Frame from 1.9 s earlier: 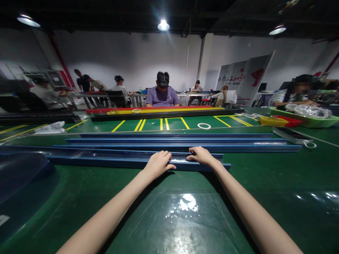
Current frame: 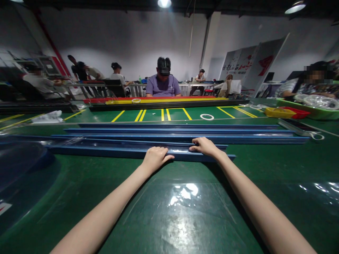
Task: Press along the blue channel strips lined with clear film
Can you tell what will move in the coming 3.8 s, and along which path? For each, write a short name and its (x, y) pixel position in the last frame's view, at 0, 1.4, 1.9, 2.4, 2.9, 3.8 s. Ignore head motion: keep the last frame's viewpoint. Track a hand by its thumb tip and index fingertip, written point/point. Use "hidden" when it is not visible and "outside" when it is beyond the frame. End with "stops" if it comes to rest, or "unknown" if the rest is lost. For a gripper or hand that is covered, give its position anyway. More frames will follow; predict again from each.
left hand: (174, 157)/(164, 156) (174, 157)/(170, 151) (174, 157)/(164, 152) stops

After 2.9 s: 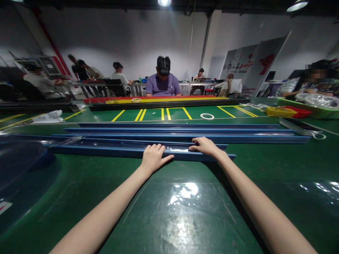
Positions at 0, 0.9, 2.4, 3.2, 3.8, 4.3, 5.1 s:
blue channel strip lined with clear film: (122, 150) (122, 150) (122, 150) (122, 150) (122, 150) (125, 149) (151, 151)
left hand: (173, 155)/(163, 152) (173, 155)/(164, 152) (173, 156)/(164, 152) (173, 155)/(164, 152) (169, 153)/(164, 152) (166, 150)/(165, 151) (173, 155)/(168, 152)
right hand: (189, 148)/(193, 147) (190, 148)/(193, 148) (190, 148)/(194, 148) (190, 148)/(193, 147) (181, 152)/(180, 142) (185, 160)/(181, 145) (228, 158)/(213, 146)

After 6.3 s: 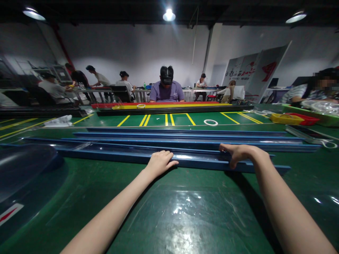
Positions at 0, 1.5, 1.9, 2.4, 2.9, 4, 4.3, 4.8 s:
left hand: (178, 162)/(170, 160) (178, 162)/(164, 157) (177, 162)/(166, 159) (176, 162)/(172, 155) (176, 162)/(173, 154) (176, 162)/(167, 159) stops
right hand: (234, 167)/(218, 152) (198, 155)/(200, 153) (197, 155)/(199, 153) stops

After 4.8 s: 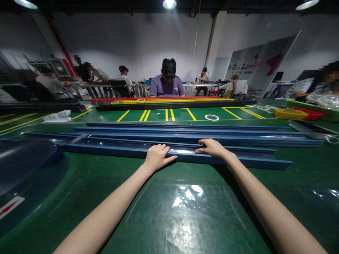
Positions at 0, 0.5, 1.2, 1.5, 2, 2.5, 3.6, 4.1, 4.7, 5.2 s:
blue channel strip lined with clear film: (157, 152) (157, 152) (157, 152) (157, 152) (157, 152) (158, 152) (178, 154) stops
right hand: (195, 152)/(198, 147) (195, 152)/(198, 147) (195, 151)/(199, 148) (195, 151)/(198, 147) (195, 151)/(199, 147) (187, 151)/(188, 146) (218, 160)/(211, 146) (204, 159)/(200, 144) (193, 152)/(195, 147) (193, 150)/(195, 147)

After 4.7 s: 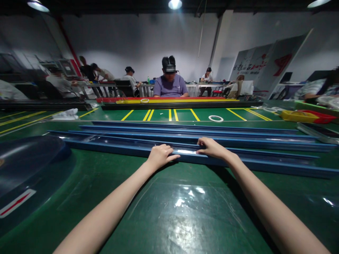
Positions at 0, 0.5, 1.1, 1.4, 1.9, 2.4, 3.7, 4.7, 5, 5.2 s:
blue channel strip lined with clear film: (181, 154) (180, 153) (180, 153) (180, 153) (180, 153) (181, 153) (194, 155) (209, 155) stops
right hand: (197, 153)/(198, 148) (197, 151)/(199, 148) (198, 150)/(199, 147) (197, 151)/(199, 148) (197, 151)/(199, 148) (190, 159)/(188, 144) (196, 161)/(191, 146) (224, 160)/(213, 147) stops

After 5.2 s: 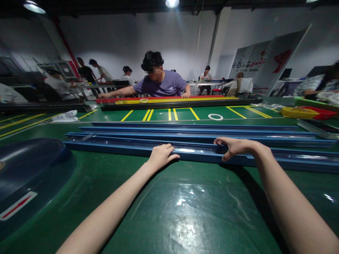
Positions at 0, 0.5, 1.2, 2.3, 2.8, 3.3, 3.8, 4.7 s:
right hand: (224, 159)/(212, 145) (223, 159)/(212, 145) (223, 160)/(212, 145) (223, 160)/(212, 145) (223, 159)/(212, 145) (223, 160)/(212, 145) (223, 160)/(213, 145) (192, 156)/(189, 140)

